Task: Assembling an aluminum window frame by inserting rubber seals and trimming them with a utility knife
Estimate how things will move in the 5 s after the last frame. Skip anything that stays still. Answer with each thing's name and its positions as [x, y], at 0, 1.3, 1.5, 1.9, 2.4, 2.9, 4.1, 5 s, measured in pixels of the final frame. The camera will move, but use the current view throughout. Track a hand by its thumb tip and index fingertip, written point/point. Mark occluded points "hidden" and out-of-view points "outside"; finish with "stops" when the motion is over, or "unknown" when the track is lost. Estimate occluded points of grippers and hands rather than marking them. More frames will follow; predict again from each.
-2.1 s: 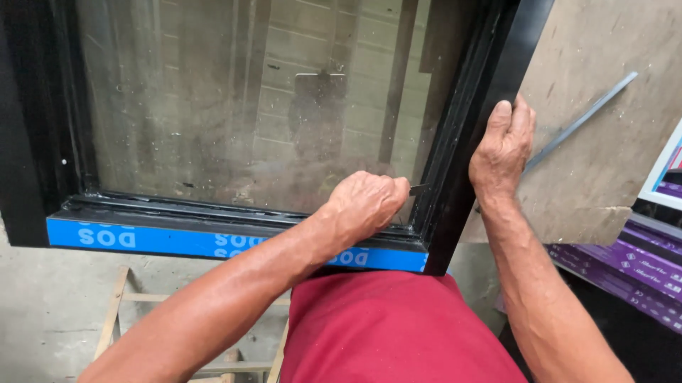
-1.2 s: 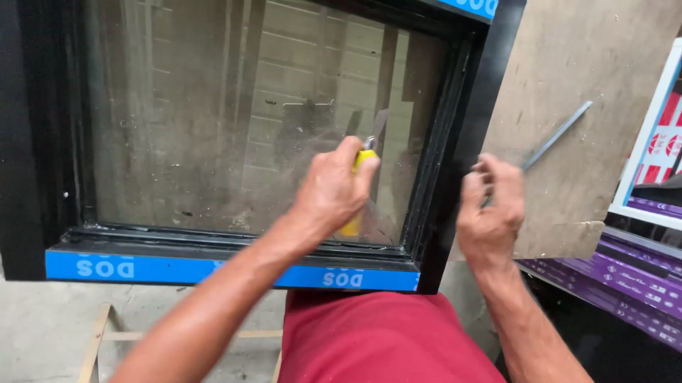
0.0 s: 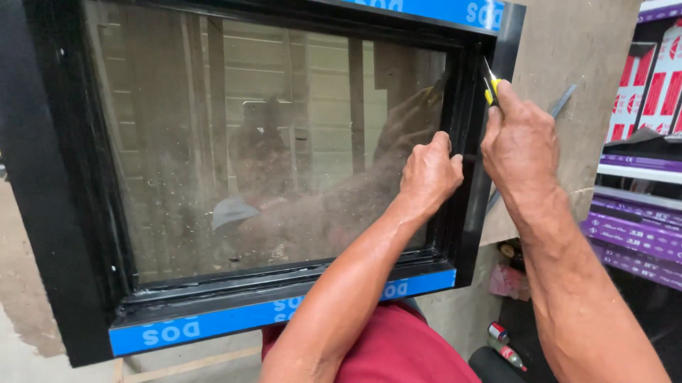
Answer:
yellow utility knife: [492, 94] [493, 43] [514, 42] [373, 128] [369, 158] stops
left hand: [457, 159]/[446, 155] [447, 168]/[440, 163] [449, 169]/[442, 162] [425, 253]/[418, 241] [451, 219]/[508, 188] [478, 199]/[473, 200] [440, 227]/[487, 195] [438, 227]/[493, 220]
right hand: [496, 112]/[498, 93] [524, 52]/[501, 42] [542, 56]/[537, 62] [373, 156]/[376, 119] [445, 241]/[475, 221] [447, 240]/[472, 238] [447, 241]/[476, 241] [439, 240]/[476, 241]

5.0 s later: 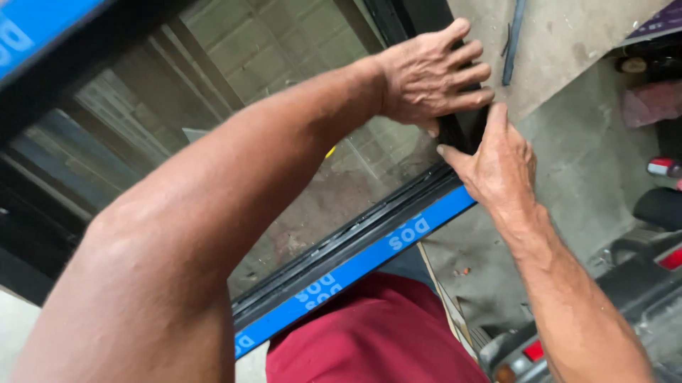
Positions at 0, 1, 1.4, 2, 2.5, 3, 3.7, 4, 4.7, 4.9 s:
yellow utility knife: [329, 152] [329, 152] [329, 152] [278, 137] [287, 136] [414, 199] [406, 166] [420, 165] [416, 159] [419, 160]
left hand: [434, 134]/[491, 89] [443, 132]/[479, 71] [358, 155]/[332, 64] [285, 160]/[256, 131] [279, 158]/[243, 145] [345, 197]/[353, 193] [413, 170]/[397, 169] [423, 174]/[409, 173] [415, 165]/[401, 169] [418, 169]/[403, 171]
right hand: [440, 150]/[487, 125] [450, 149]/[485, 120] [534, 154]/[530, 145] [454, 168]/[449, 174] [452, 105]/[475, 130] [413, 218]/[412, 197] [478, 78]/[476, 64] [455, 79]/[456, 76] stops

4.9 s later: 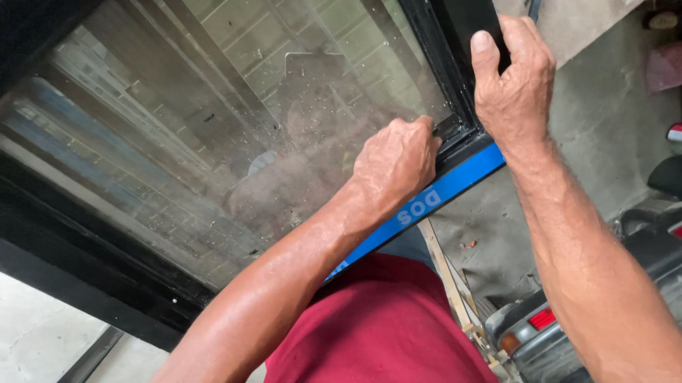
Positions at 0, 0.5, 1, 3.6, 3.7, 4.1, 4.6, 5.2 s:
yellow utility knife: [435, 132] [446, 139] [349, 150] hidden outside [425, 130] [352, 142] [258, 157]
left hand: [437, 141]/[419, 144] [422, 147]/[431, 148] [412, 137]/[421, 148] outside outside [414, 137]/[404, 141] [431, 142]/[437, 137] [271, 164]/[253, 148]
right hand: [482, 32]/[485, 30] [482, 31]/[489, 46] [476, 33]/[483, 43] [477, 38]/[494, 21] [489, 36]/[494, 30] [498, 29]/[493, 48] [478, 35]/[491, 26] [465, 62]/[502, 20]

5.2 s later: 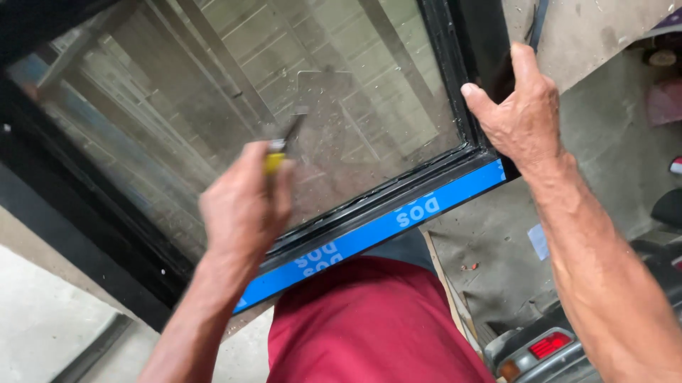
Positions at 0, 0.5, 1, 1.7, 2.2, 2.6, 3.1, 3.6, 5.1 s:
yellow utility knife: [275, 162] [158, 188] [123, 215] stops
left hand: [288, 168]/[273, 153] [170, 179]/[146, 174] [450, 174]/[410, 179] [433, 165]/[418, 173] [435, 68]/[357, 79] [426, 65]/[361, 70] [506, 62]/[426, 117] [441, 134]/[432, 128] [509, 153]/[474, 169]
right hand: [470, 86]/[504, 51] [443, 140]/[477, 85] [448, 155]/[428, 125] [441, 148]/[432, 126] [426, 63]/[403, 28] [423, 59]/[407, 31] [479, 71]/[423, 66] [495, 68]/[430, 60] [482, 144]/[441, 140]

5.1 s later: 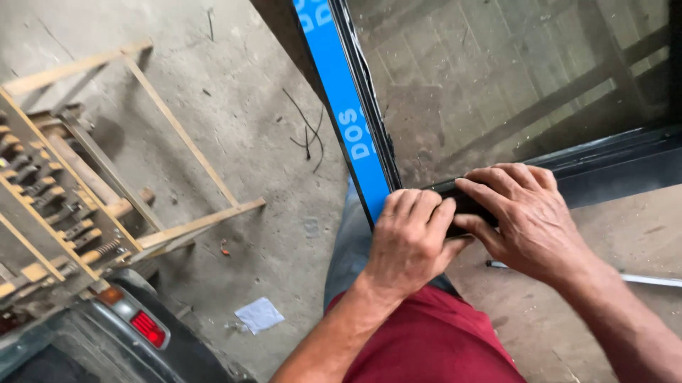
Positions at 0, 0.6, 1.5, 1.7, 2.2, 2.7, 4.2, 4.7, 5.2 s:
left hand: [479, 234]/[451, 208] outside outside outside outside outside outside outside outside
right hand: [456, 219]/[459, 182] [334, 7]/[347, 9] outside outside outside outside outside outside outside

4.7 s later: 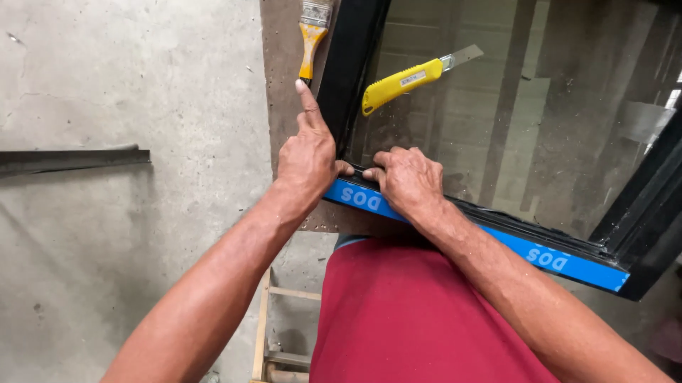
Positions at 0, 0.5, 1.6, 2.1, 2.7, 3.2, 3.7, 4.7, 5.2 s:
left hand: [354, 173]/[299, 84] [358, 174]/[305, 84] outside outside outside outside outside unknown
right hand: [367, 171]/[377, 171] [370, 174]/[377, 170] outside outside outside outside outside outside outside

